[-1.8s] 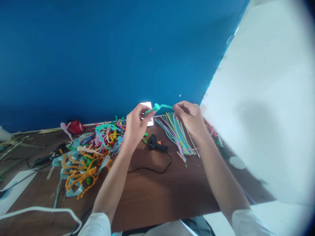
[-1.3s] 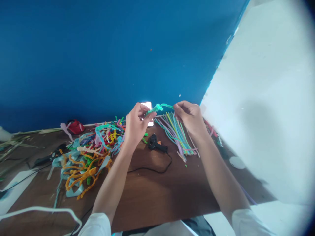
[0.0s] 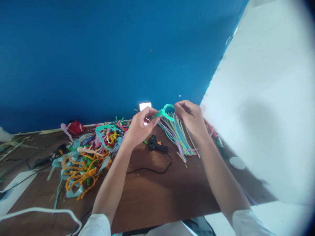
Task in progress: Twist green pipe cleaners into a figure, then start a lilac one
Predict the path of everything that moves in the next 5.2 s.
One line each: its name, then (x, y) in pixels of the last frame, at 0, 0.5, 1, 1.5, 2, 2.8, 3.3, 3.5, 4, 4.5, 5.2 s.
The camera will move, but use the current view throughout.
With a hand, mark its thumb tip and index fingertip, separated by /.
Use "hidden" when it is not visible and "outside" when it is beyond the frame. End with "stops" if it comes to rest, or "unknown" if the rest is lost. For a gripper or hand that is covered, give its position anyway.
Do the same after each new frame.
green pipe cleaner figure: (161, 113) (155, 111) (159, 119) (157, 116) (149, 110) (145, 108) (149, 107) (147, 107) (149, 107) (145, 106) (151, 109)
long green pipe cleaner: hidden hidden hidden hidden hidden hidden hidden hidden hidden (170, 106) (174, 91)
left hand: (161, 119)/(160, 116) (157, 112)/(158, 122) (159, 123)/(152, 130) (159, 117)/(156, 115) (153, 107)/(150, 107) (156, 108)/(153, 111) (157, 112)/(157, 110) (154, 111)/(156, 110) (157, 111)/(158, 113) (153, 108)/(153, 110) (160, 117)/(158, 111)
right hand: (176, 104)/(174, 110) (170, 109)/(169, 107) (166, 112)/(167, 117) (172, 109)/(171, 113) (169, 113)/(166, 123) (167, 127)/(169, 128) (171, 129)/(168, 123) (171, 129)/(167, 127) (168, 131)/(167, 129) (175, 113)/(173, 114) (174, 104)/(172, 103)

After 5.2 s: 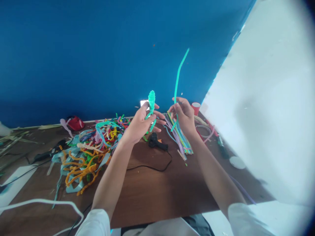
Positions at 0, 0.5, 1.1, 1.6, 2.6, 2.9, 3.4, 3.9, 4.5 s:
green pipe cleaner figure: (152, 106) (163, 110) (158, 110) (161, 108) (142, 102) (133, 104) (137, 103) (125, 98) (126, 99)
long green pipe cleaner: (176, 88) (194, 97) (176, 94) (161, 105) (161, 101) (168, 89) (137, 100) (135, 112) (134, 114)
left hand: (161, 115)/(158, 109) (162, 111)/(165, 118) (160, 112)/(163, 112) (161, 110)/(160, 113) (151, 101)/(144, 115) (149, 100)/(145, 109) (146, 107)/(145, 106) (136, 99)/(137, 108) (136, 101)/(136, 111)
right hand: (176, 103)/(173, 101) (188, 97)/(183, 96) (181, 103)/(176, 103) (168, 112)/(167, 111) (181, 103)/(177, 107) (192, 100)/(185, 104) (153, 113)/(155, 120) (157, 103)/(157, 106) (151, 107)/(151, 104)

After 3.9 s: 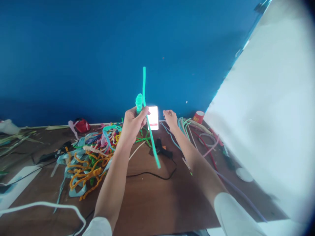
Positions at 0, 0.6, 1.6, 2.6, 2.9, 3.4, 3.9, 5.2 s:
green pipe cleaner figure: (139, 105) (139, 106) (140, 107) (143, 108) (145, 110) (152, 120) (149, 120) (164, 121)
long green pipe cleaner: (147, 118) (145, 120) (145, 120) (147, 115) (149, 112) (159, 124) (157, 125) (172, 118)
left hand: (149, 106)/(149, 114) (149, 108)/(148, 117) (150, 110)/(147, 119) (151, 110)/(151, 114) (154, 113)/(153, 117) (155, 124)/(154, 129) (153, 122)/(153, 126) (168, 125)/(167, 128)
right hand: (164, 110)/(164, 113) (157, 113)/(157, 110) (155, 111)/(157, 112) (156, 125)/(153, 125) (156, 129)/(157, 134) (166, 124)/(160, 120) (169, 122)/(168, 125) (177, 115)/(175, 112)

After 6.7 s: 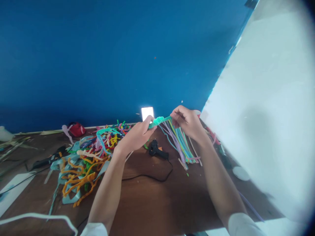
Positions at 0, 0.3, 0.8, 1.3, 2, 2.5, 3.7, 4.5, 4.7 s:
green pipe cleaner figure: (156, 123) (150, 118) (148, 117) (153, 122) (152, 124) (155, 125) (153, 119) (150, 111) (149, 112)
long green pipe cleaner: (165, 119) (161, 120) (158, 120) (158, 125) (159, 125) hidden hidden (167, 110) (167, 106)
left hand: (156, 127)/(156, 125) (155, 120)/(154, 124) (153, 120)/(151, 127) (154, 127)/(151, 134) (151, 125)/(151, 131) (144, 128)/(149, 131) (157, 122)/(152, 133) (150, 117)/(151, 120) (152, 121)/(151, 117)
right hand: (171, 114)/(174, 118) (172, 114)/(173, 118) (166, 121)/(161, 119) (170, 123)/(163, 125) (165, 125)/(164, 126) (166, 125)/(165, 129) (165, 127)/(157, 127) (173, 115)/(171, 116) (171, 116)/(170, 113)

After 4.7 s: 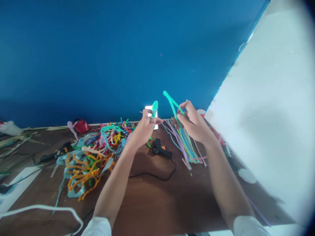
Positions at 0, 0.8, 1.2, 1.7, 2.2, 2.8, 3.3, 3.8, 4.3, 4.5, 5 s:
green pipe cleaner figure: (155, 109) (163, 112) (161, 113) (164, 117) (165, 116) (165, 112) (164, 112) (164, 113) (161, 114) (160, 114) (157, 111)
long green pipe cleaner: (173, 104) (160, 114) (162, 115) (163, 113) (161, 125) (161, 118) (159, 114) (160, 114) (158, 115) stops
left hand: (157, 119)/(157, 115) (157, 114)/(156, 126) (156, 112)/(154, 126) (158, 116)/(154, 128) (160, 117)/(157, 128) (161, 115)/(158, 115) (162, 117)/(161, 115) (163, 119)/(159, 121) (160, 118)/(157, 114) (159, 118)/(155, 111) (158, 115)/(156, 120)
right hand: (177, 114)/(176, 111) (169, 117)/(171, 123) (168, 119)/(169, 122) (174, 112)/(173, 118) (175, 117)/(170, 118) (163, 119)/(164, 121) (162, 124)/(162, 126) (168, 120)/(166, 125) (167, 121)/(164, 122) (167, 121)/(163, 122) (163, 123)/(164, 124)

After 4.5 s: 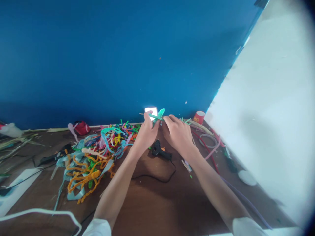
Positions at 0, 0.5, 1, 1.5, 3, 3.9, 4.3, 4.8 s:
green pipe cleaner figure: (159, 116) (156, 113) (160, 116) (161, 116) (157, 114) (152, 111) (154, 112) (158, 113)
long green pipe cleaner: (157, 118) (158, 119) (153, 115) (154, 115) (155, 116) (157, 115) (157, 117) (150, 114)
left hand: (159, 120)/(155, 113) (157, 118)/(155, 122) (159, 123)/(157, 130) (162, 122)/(160, 125) (163, 114)/(163, 127) (155, 111)/(155, 121) (157, 113)/(155, 122) (159, 115)/(158, 123)
right hand: (166, 123)/(163, 123) (163, 125)/(163, 126) (161, 121)/(164, 121) (162, 121)/(165, 123) (170, 121)/(162, 119) (170, 120)/(164, 114) (169, 121)/(161, 117) (165, 122)/(161, 119)

